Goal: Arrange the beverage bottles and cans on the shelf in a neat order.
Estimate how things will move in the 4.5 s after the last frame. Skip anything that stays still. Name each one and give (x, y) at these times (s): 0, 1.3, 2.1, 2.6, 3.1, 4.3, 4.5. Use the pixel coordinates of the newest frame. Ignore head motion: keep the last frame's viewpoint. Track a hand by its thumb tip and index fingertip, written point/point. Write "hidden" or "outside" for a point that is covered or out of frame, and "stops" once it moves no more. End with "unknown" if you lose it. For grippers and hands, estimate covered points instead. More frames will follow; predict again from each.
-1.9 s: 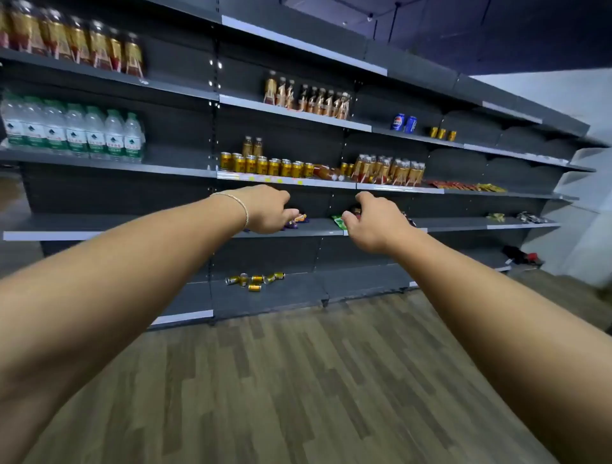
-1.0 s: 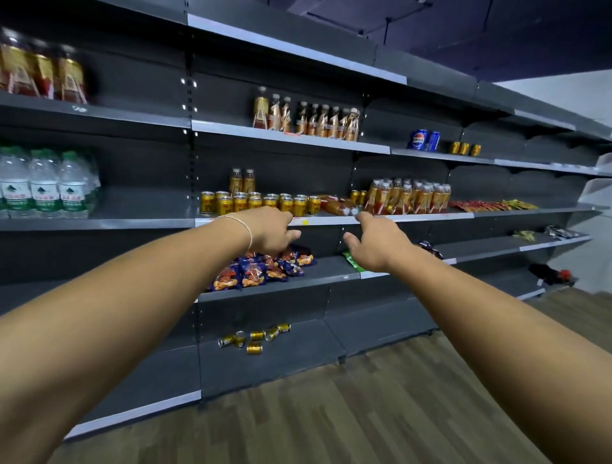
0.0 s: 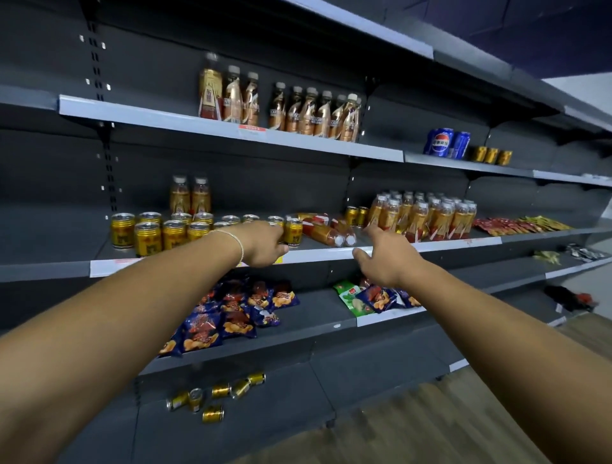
gold Red Bull can: (294, 232) (294, 232) (298, 238) (335, 220) (451, 218) (497, 218) (497, 217)
left hand: (289, 246)/(277, 238) (312, 215)/(305, 212) (305, 231)/(299, 221) (340, 212)/(334, 204) (455, 212)/(447, 204) (505, 215)/(499, 204) (502, 215)/(496, 206)
right hand: (354, 248)/(364, 232) (336, 210)/(337, 200) (322, 223)/(325, 216) (360, 210)/(361, 204) (475, 221)/(478, 216) (492, 224)/(496, 221) (487, 224)/(491, 221)

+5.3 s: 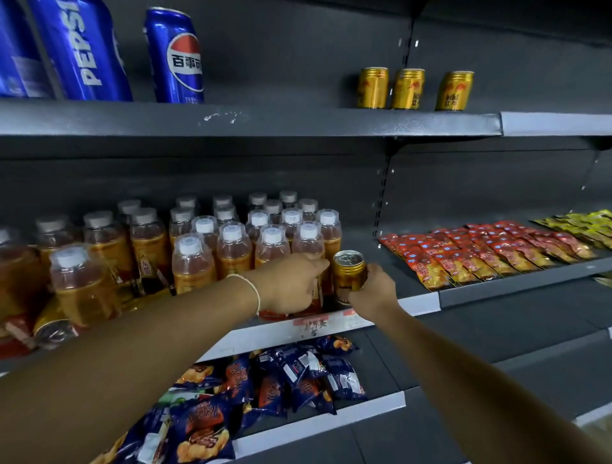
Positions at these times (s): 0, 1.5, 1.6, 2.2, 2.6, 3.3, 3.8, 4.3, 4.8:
gold and red drink bottle: (329, 241) (334, 233) (338, 224) (280, 258) outside outside outside outside outside
left hand: (308, 283)/(324, 262) (314, 241)/(318, 207) (312, 238)/(317, 204) (213, 260)/(217, 241) outside unknown
right hand: (336, 293)/(356, 274) (326, 238)/(335, 222) (329, 224)/(343, 201) (251, 242)/(263, 189) outside/(8, 274) outside outside outside outside

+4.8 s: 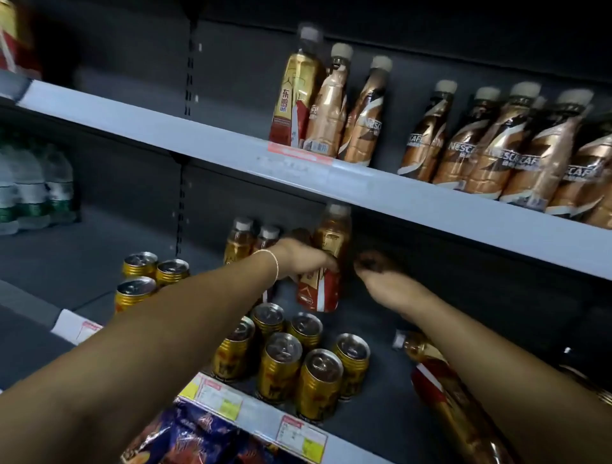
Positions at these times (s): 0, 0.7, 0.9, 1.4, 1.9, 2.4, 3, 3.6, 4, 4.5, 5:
gold and red drink bottle: (325, 258) (310, 272) (301, 271) (295, 268) stops
gold Red Bull can: (350, 364) (346, 370) (347, 371) (346, 372) (344, 371) (403, 361) outside hidden hidden hidden outside
left hand: (338, 269)/(322, 261) (317, 286)/(297, 265) (309, 287)/(283, 264) (308, 282)/(289, 283) (300, 295)/(294, 295) (353, 319)/(357, 307) outside unknown
right hand: (351, 258)/(347, 260) (320, 339)/(332, 341) (323, 337)/(331, 338) (323, 337)/(329, 342) (324, 340)/(331, 345) (396, 330)/(403, 323) outside unknown

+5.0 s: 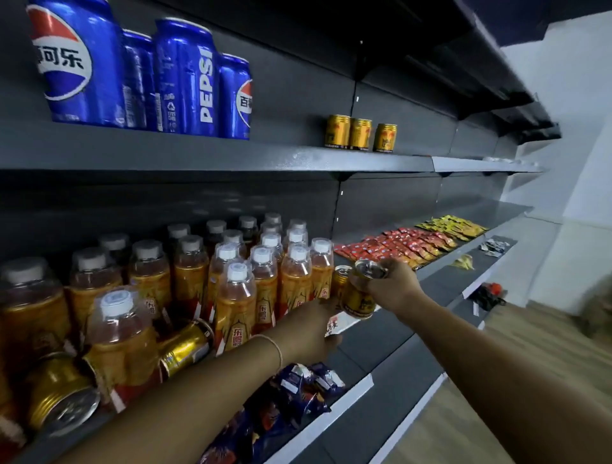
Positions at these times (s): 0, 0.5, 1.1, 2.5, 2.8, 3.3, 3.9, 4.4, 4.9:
gold Red Bull can: (362, 289) (372, 236) (337, 254) hidden hidden (354, 290) hidden hidden hidden
gold and red drink bottle: (320, 273) (320, 273) (320, 273) (324, 278) (341, 262) (273, 319) outside hidden hidden
left hand: (342, 334)/(345, 303) (362, 282)/(359, 258) (338, 261)/(333, 236) (322, 272)/(325, 237) (325, 268)/(326, 233) (224, 346)/(229, 289) unknown
right hand: (349, 277)/(367, 275) (353, 233)/(362, 233) (323, 257)/(328, 261) (318, 279)/(320, 250) (331, 260)/(339, 232) (246, 302)/(265, 279) unknown

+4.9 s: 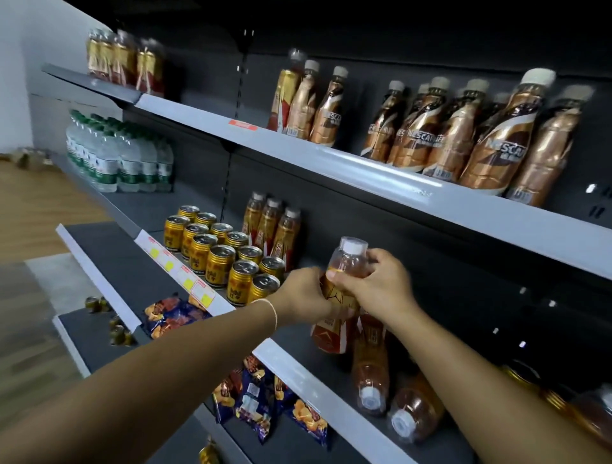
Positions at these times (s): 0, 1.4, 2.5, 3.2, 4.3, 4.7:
gold and red drink bottle: (340, 296) (308, 241) (307, 246) (305, 249) (305, 249) hidden
gold Red Bull can: (272, 268) (272, 268) (272, 268) (264, 270) outside hidden
left hand: (351, 312)/(336, 291) (307, 248)/(298, 240) (296, 247)/(288, 246) (271, 272)/(279, 272) outside unknown
right hand: (327, 275)/(351, 257) (295, 257)/(317, 251) (298, 260)/(322, 256) (310, 273)/(330, 268) outside unknown

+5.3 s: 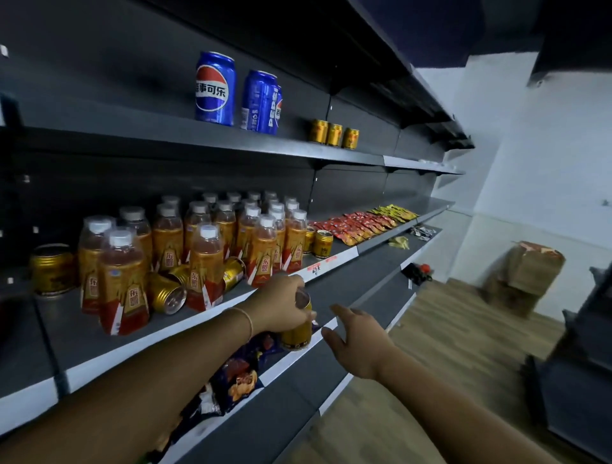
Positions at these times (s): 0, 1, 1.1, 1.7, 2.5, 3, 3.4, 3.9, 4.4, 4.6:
gold Red Bull can: (296, 322) (321, 254) (328, 251) (318, 236) (312, 242) (315, 249) (315, 249) (315, 249) (315, 249) hidden
gold and red drink bottle: (295, 241) (295, 241) (295, 241) (295, 241) (295, 241) (295, 241) (293, 242) (298, 243) (223, 284) (149, 319)
left hand: (320, 313)/(304, 289) (333, 245)/(325, 236) (339, 241)/(331, 232) (321, 230)/(320, 225) (318, 234)/(314, 233) (306, 240)/(306, 239) (300, 250)/(293, 245) (289, 253)/(289, 249) (189, 304)/(179, 291) (86, 356)/(70, 336)
right hand: (323, 326)/(331, 305) (313, 263)/(318, 252) (320, 260)/(323, 246) (311, 247)/(313, 226) (306, 253)/(307, 242) (310, 214)/(297, 210) (293, 233)/(295, 213) (293, 232)/(296, 213) (208, 268)/(215, 234) (118, 307)/(132, 267)

